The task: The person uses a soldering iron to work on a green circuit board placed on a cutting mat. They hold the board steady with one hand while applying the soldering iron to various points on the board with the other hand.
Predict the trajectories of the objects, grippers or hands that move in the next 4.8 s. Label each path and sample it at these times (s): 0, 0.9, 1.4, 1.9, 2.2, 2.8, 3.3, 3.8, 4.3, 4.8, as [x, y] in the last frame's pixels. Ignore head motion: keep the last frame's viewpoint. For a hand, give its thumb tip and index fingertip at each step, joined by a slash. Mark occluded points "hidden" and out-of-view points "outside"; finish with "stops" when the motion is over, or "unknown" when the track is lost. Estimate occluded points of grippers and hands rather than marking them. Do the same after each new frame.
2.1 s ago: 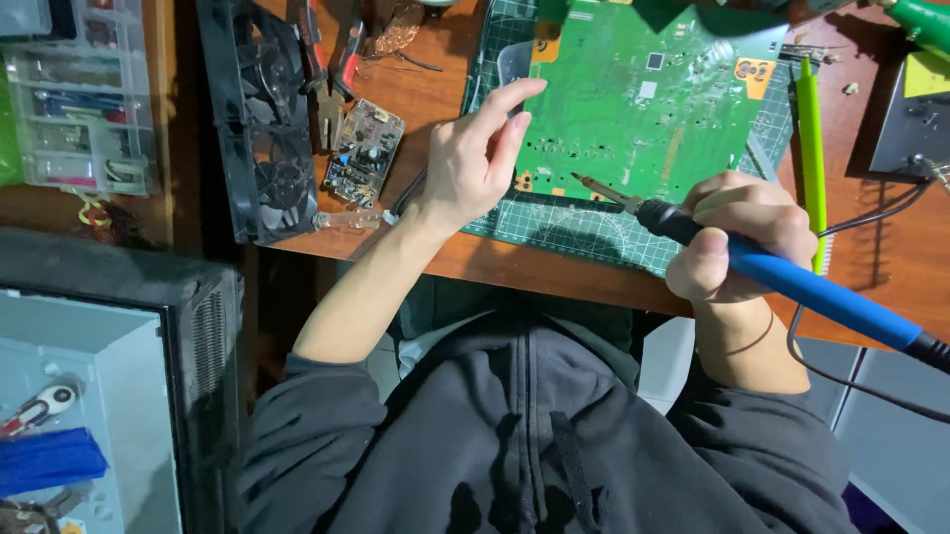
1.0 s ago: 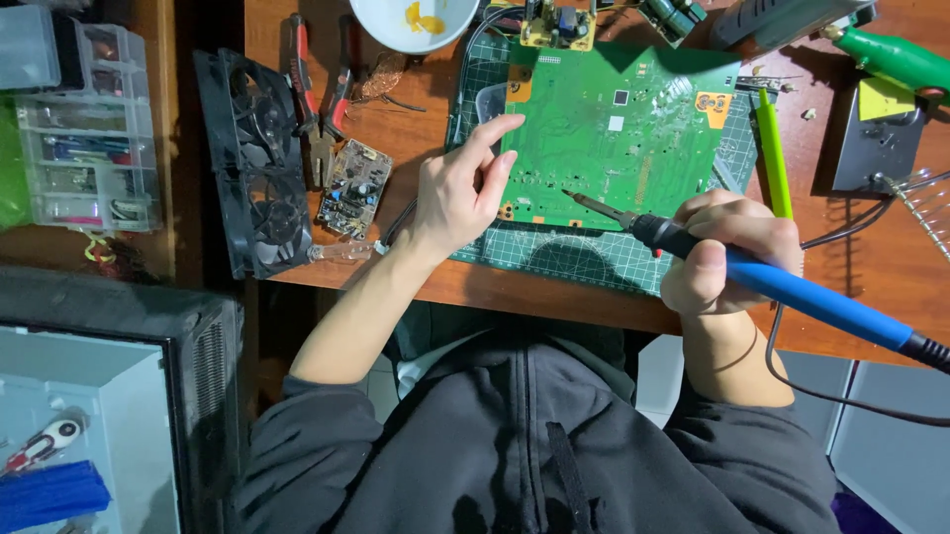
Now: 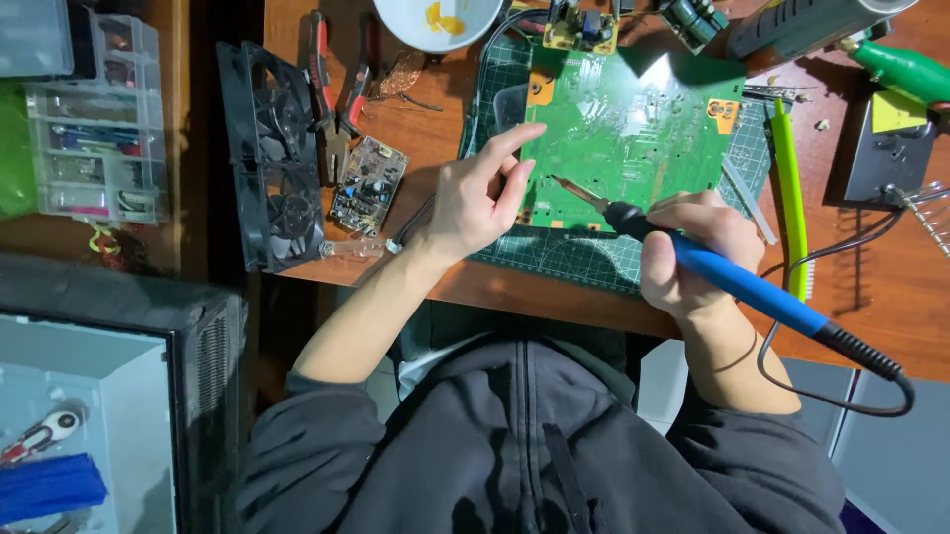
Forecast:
blue soldering iron: [710, 266] [680, 277] [677, 275] [676, 273] [691, 278] [726, 289] [723, 280] [723, 280] [702, 256] [711, 261]
left hand: [526, 164]/[541, 129] [524, 163]/[544, 131] [524, 162]/[546, 132] [523, 162]/[547, 131] [522, 161]/[544, 129] [534, 153]/[536, 112] [544, 164]/[535, 108] [543, 160]/[535, 111] stops
right hand: [651, 235]/[652, 219] [619, 237]/[618, 228] [621, 240]/[617, 227] [623, 243]/[619, 227] [632, 246]/[633, 228] [671, 243]/[676, 233] [664, 239]/[671, 227] [664, 239]/[674, 224] [644, 221]/[647, 209] [654, 230]/[653, 215]

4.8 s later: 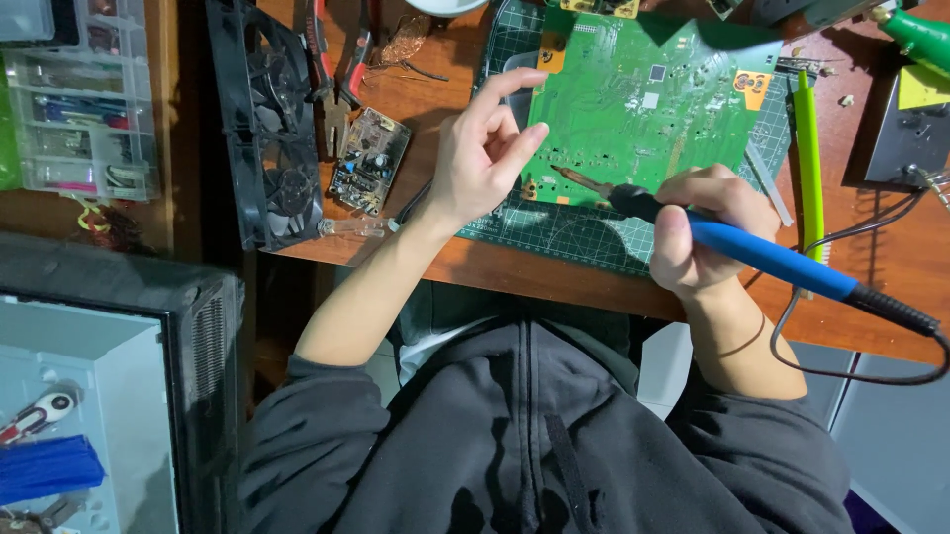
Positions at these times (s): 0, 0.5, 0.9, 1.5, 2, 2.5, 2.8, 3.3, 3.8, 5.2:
blue soldering iron: [730, 242] [749, 240] [727, 229] [706, 220] [706, 224] [708, 222] [708, 222] [704, 218] [716, 229] [710, 224]
left hand: [540, 126]/[541, 83] [483, 112]/[496, 134] [513, 109]/[523, 85] [518, 117]/[532, 96] [518, 117]/[532, 95] [519, 118]/[533, 94] [518, 118]/[533, 95] [516, 111]/[529, 90] [519, 115]/[535, 95] [523, 119]/[539, 98]
right hand: [673, 208]/[670, 193] [694, 204]/[693, 190] [667, 190]/[674, 185] [648, 184]/[657, 180] [646, 189]/[657, 181] [649, 186]/[658, 180] [652, 187]/[662, 184] [647, 183]/[658, 178] [659, 189]/[671, 186] [656, 187]/[663, 183]

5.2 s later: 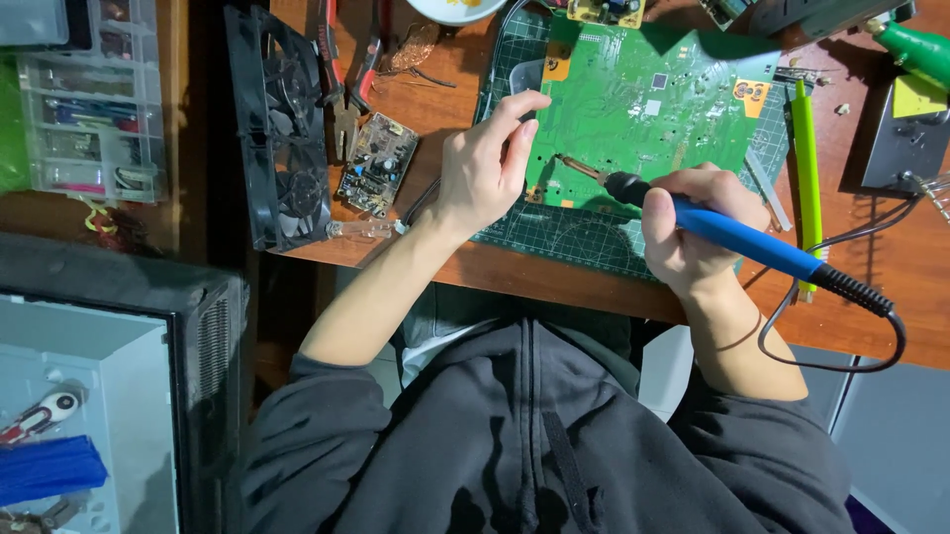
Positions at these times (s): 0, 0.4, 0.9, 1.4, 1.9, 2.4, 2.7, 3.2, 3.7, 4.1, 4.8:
blue soldering iron: [711, 227] [717, 248] [705, 262] [694, 263] [692, 263] [695, 261] [705, 257] [699, 255] [704, 267] [688, 265] [691, 260]
right hand: [659, 190]/[665, 188] [658, 206]/[663, 205] [649, 214]/[654, 218] [640, 217]/[646, 218] [637, 222]/[642, 219] [639, 220]/[648, 218] [651, 212]/[660, 208] [647, 209]/[650, 205] [645, 222]/[657, 220] [635, 217]/[637, 217] [636, 219]/[642, 214]

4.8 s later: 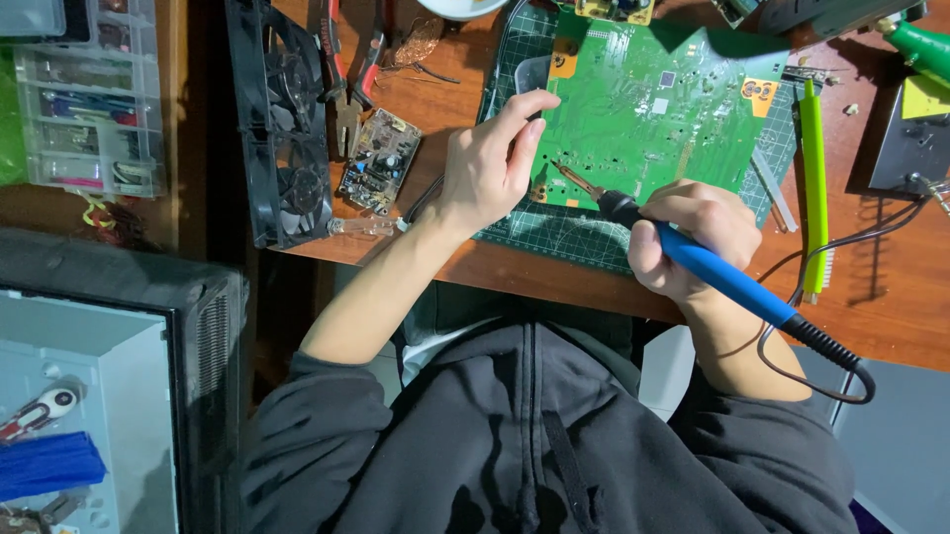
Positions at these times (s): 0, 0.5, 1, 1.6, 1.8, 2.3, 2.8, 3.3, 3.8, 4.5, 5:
blue soldering iron: [698, 261] [697, 257] [698, 257] [702, 257] [701, 256] [704, 253] [707, 254] [737, 257] [814, 264] [859, 234] [846, 267]
left hand: [535, 122]/[551, 103] [535, 122]/[551, 103] [535, 122]/[551, 103] [535, 122]/[551, 103] [535, 123]/[551, 104] [535, 122]/[552, 103] [535, 122]/[551, 103] [536, 122]/[553, 103] [541, 124]/[546, 91] [532, 121]/[528, 63] [545, 102]/[543, 32]
right hand: [642, 219]/[648, 214] [643, 214]/[648, 207] [644, 215]/[650, 208] [646, 215]/[653, 206] [645, 213]/[650, 203] [646, 215]/[652, 203] [648, 217]/[655, 204] [684, 216]/[695, 202] [758, 219]/[765, 206] [834, 189]/[834, 194] [807, 226]/[808, 227]

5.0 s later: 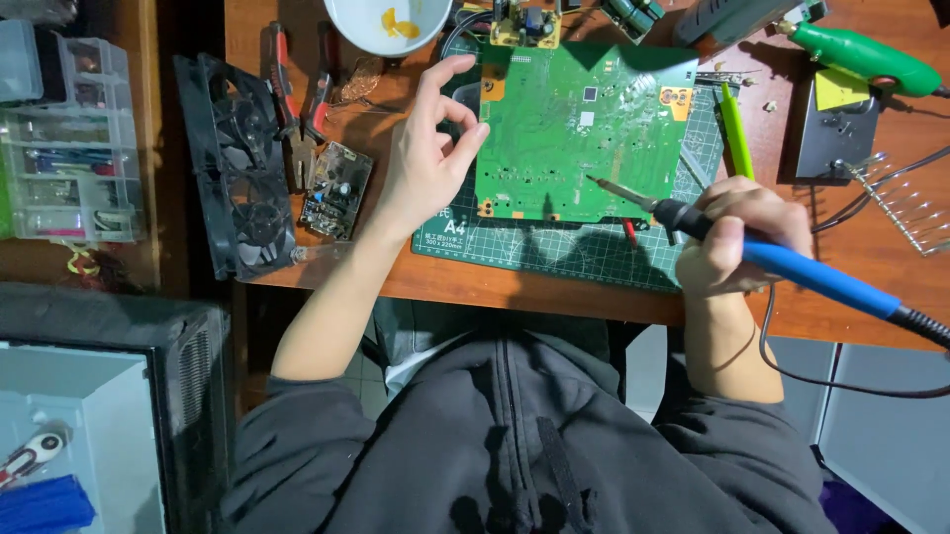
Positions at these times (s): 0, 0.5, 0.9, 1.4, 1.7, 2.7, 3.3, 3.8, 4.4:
blue soldering iron: [767, 255] [760, 255] [726, 271] [710, 275] [706, 282] [692, 292] [692, 287] stops
large green circuit board: [582, 132] [561, 130] stops
left hand: [481, 124]/[467, 61] [459, 122]/[440, 60] [454, 117]/[449, 67] [447, 118]/[454, 82] stops
right hand: [727, 220]/[732, 220] [715, 222]/[716, 220] [677, 237]/[684, 236] [664, 239]/[672, 237] [661, 243]/[667, 245] [646, 250]/[650, 250] [649, 244]/[658, 248] stops

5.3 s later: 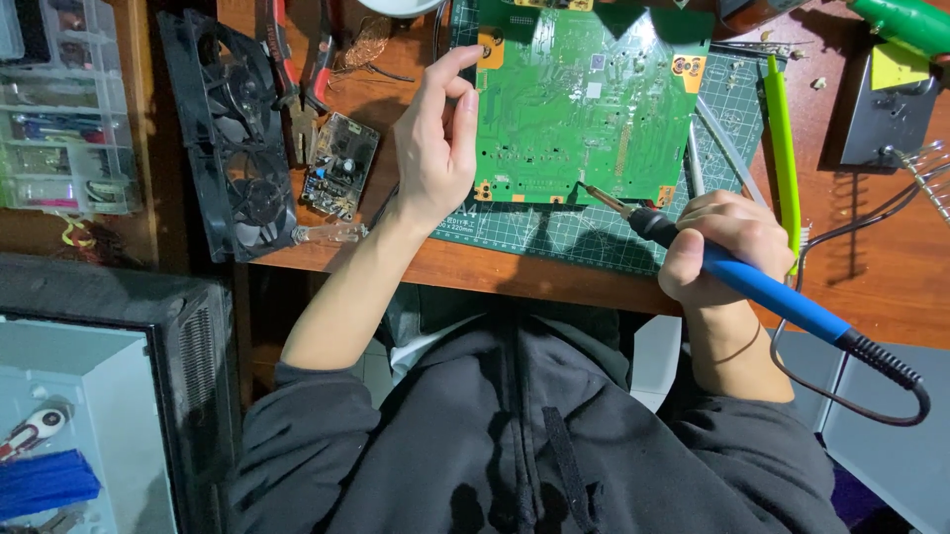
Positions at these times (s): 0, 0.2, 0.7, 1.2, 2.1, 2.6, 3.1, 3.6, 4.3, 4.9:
blue soldering iron: [735, 273] [738, 277] [735, 275] [737, 278] [737, 277] [748, 279] [753, 279] [747, 273] stops

